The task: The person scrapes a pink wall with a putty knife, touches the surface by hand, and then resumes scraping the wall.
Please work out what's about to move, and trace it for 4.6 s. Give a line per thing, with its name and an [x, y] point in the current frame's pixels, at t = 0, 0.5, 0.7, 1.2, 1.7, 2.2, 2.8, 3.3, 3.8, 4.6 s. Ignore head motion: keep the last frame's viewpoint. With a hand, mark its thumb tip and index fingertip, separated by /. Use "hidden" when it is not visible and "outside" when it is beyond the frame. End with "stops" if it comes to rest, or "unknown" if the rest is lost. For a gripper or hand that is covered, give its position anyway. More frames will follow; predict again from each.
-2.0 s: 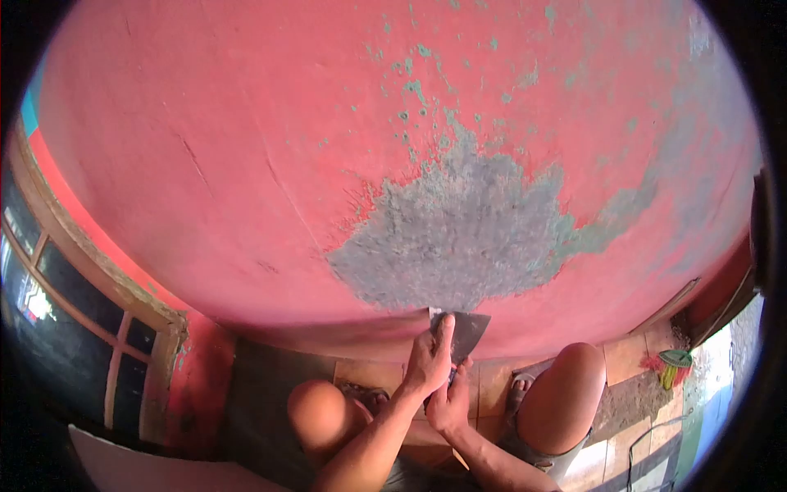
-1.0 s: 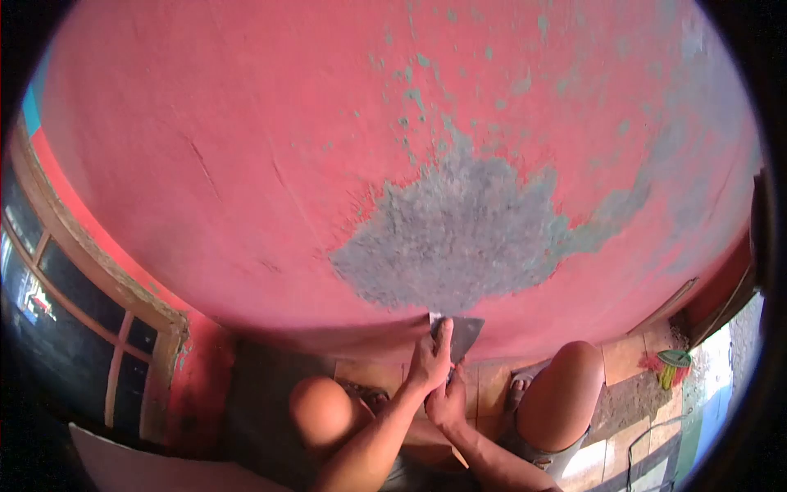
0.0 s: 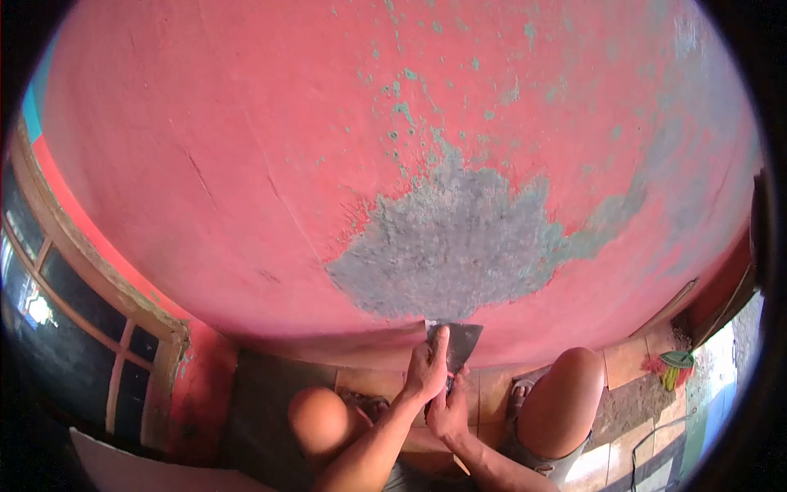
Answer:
left hand: [444, 330]/[449, 359] [453, 333]/[452, 359] [450, 323]/[457, 352] [448, 328]/[450, 355] [454, 329]/[457, 356] [455, 328]/[463, 356] [454, 325]/[463, 353] [453, 330]/[458, 356] [454, 329]/[459, 359] [460, 338]/[459, 361]
right hand: [444, 378]/[442, 370] [441, 380]/[435, 378] [449, 376]/[445, 368] [443, 377]/[439, 371] [447, 376]/[442, 374] [449, 375]/[446, 368] [443, 379]/[439, 374] [447, 378]/[447, 371] [445, 380]/[441, 377] [443, 385]/[436, 384]

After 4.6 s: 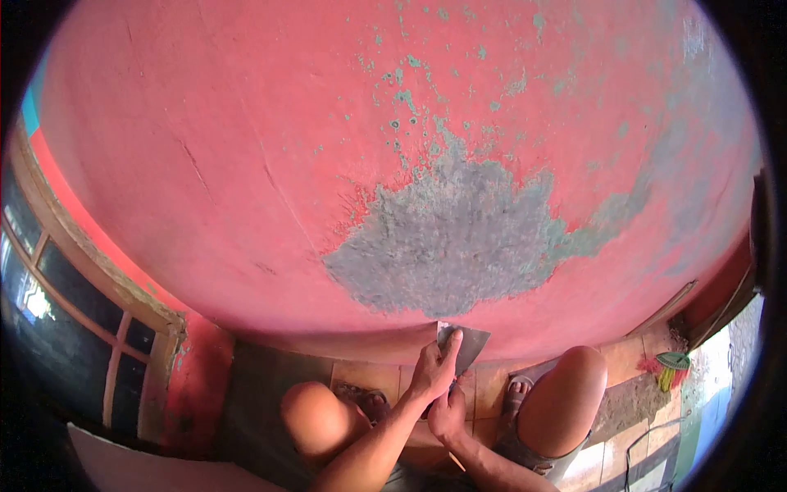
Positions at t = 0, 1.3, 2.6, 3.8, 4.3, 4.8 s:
metal putty knife: [460, 355] [456, 350] [463, 345] [478, 354] [479, 354] [450, 359]
left hand: [458, 334]/[456, 356] [441, 323]/[464, 341] [458, 321]/[465, 345] [488, 338]/[477, 356] [487, 338]/[475, 352] [457, 340]/[463, 349]
right hand: [440, 380]/[433, 379] [436, 380]/[437, 384] [437, 372]/[438, 388] [449, 375]/[444, 392] [448, 373]/[445, 390] [428, 383]/[429, 390]

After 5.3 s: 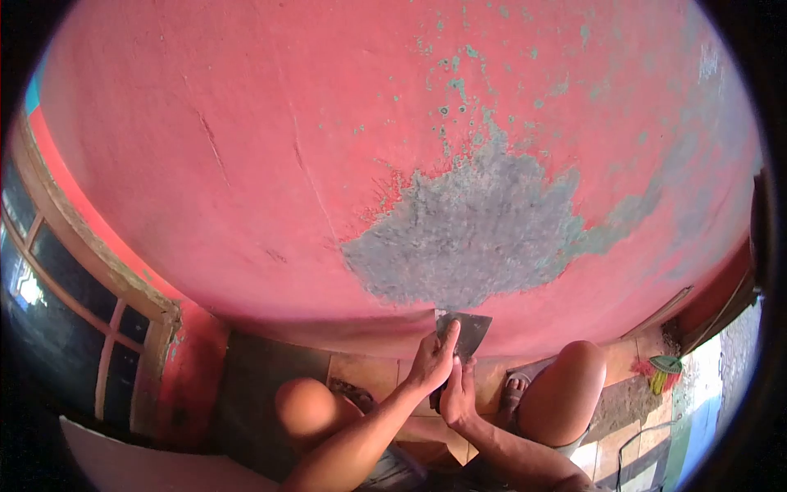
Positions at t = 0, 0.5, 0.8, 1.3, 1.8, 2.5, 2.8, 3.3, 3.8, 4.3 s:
left hand: [454, 325]/[451, 350] [447, 323]/[461, 342] [447, 323]/[455, 345] [448, 327]/[452, 351] [453, 323]/[458, 347] [459, 325]/[458, 337] stops
right hand: [461, 358]/[443, 366] [461, 353]/[443, 360] [453, 354]/[446, 356] [451, 362]/[441, 365] [455, 359]/[446, 363] [458, 359]/[444, 365] [455, 359]/[440, 371] [452, 359]/[435, 374] [453, 355]/[440, 378] [450, 358]/[435, 383]

